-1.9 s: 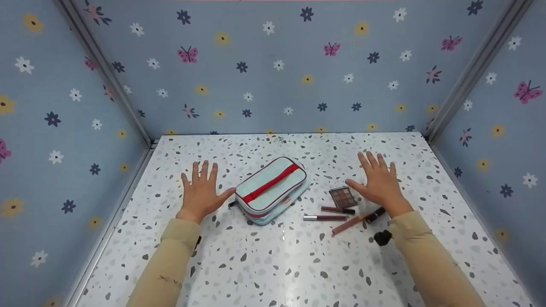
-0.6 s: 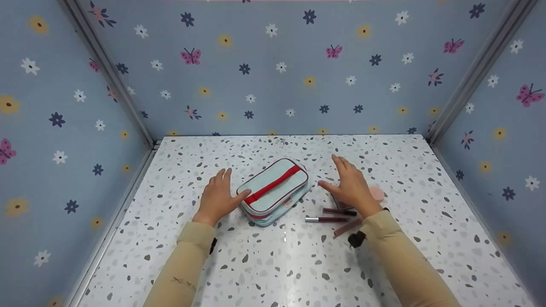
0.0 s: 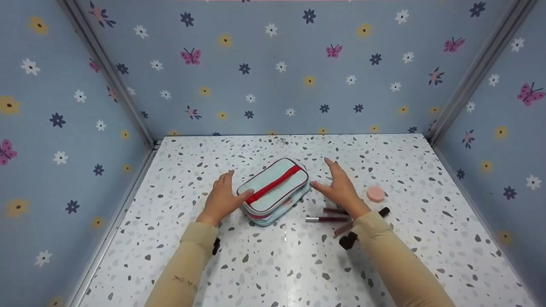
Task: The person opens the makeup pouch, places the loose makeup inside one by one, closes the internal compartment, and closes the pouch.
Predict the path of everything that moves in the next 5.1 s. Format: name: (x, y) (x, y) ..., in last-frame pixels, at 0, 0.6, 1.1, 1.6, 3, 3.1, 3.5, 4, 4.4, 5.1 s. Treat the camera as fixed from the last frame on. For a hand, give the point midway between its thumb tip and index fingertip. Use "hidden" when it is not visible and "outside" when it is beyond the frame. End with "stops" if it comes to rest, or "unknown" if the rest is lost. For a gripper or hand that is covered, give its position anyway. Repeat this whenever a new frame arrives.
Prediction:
left hand: (237, 176) (240, 179) (241, 182) (242, 186) (247, 188) (247, 188) (247, 185) (244, 183) (233, 182) (232, 186)
right hand: (312, 166) (305, 168) (303, 170) (299, 173) (303, 185) (304, 187) (304, 190) (302, 185) (286, 175) (271, 188)

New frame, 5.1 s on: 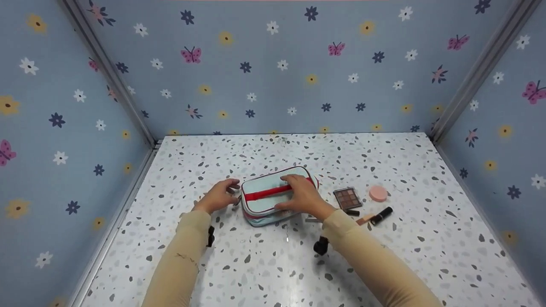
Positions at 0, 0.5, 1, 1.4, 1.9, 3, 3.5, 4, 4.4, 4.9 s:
left hand: (234, 186) (238, 189) (236, 191) (234, 190) (234, 193) (231, 195) (230, 199) (231, 201) (234, 206) (241, 207)

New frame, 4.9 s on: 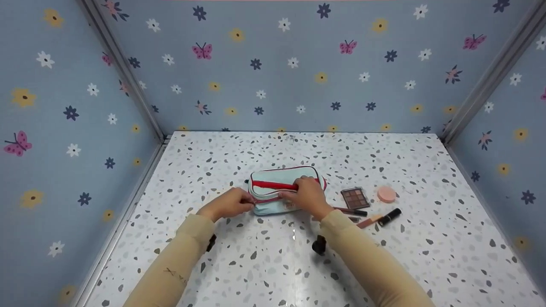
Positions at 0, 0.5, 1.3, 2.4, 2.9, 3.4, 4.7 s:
left hand: (248, 203) (256, 204) (269, 202) (264, 186) (265, 181) (266, 183) (265, 178)
right hand: (281, 188) (282, 188) (283, 187) (286, 181) (290, 185) (290, 190) (271, 198)

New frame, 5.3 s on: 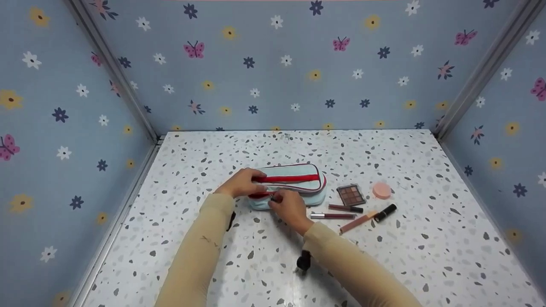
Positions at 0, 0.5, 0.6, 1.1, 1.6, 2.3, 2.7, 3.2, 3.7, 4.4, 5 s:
right hand: (265, 198) (270, 197) (272, 197) (281, 197) (290, 197) (302, 195) (309, 195) (321, 192) (324, 185) (325, 177) (325, 177)

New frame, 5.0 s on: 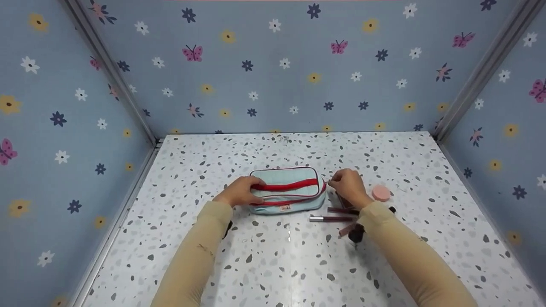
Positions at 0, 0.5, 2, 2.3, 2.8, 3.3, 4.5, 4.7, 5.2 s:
left hand: (260, 189) (272, 186) (278, 192) (278, 192) (278, 193) (278, 193) (262, 186) stops
right hand: (324, 179) (325, 184) (317, 171) (316, 169) (312, 166) (310, 166) (308, 172) (307, 176) (307, 187)

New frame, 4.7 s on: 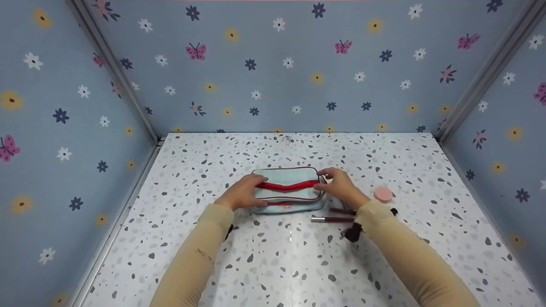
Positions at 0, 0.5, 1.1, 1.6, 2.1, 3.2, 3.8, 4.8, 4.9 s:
light blue makeup pouch with red trim: (288, 190) (288, 190) (285, 191) (279, 192) (273, 192) (267, 201) stops
left hand: (262, 187) (260, 188) (257, 180) (250, 171) (244, 165) (232, 167) (231, 173) (227, 177) (227, 176)
right hand: (309, 176) (309, 187) (305, 180) (300, 173) (296, 171) (294, 178) stops

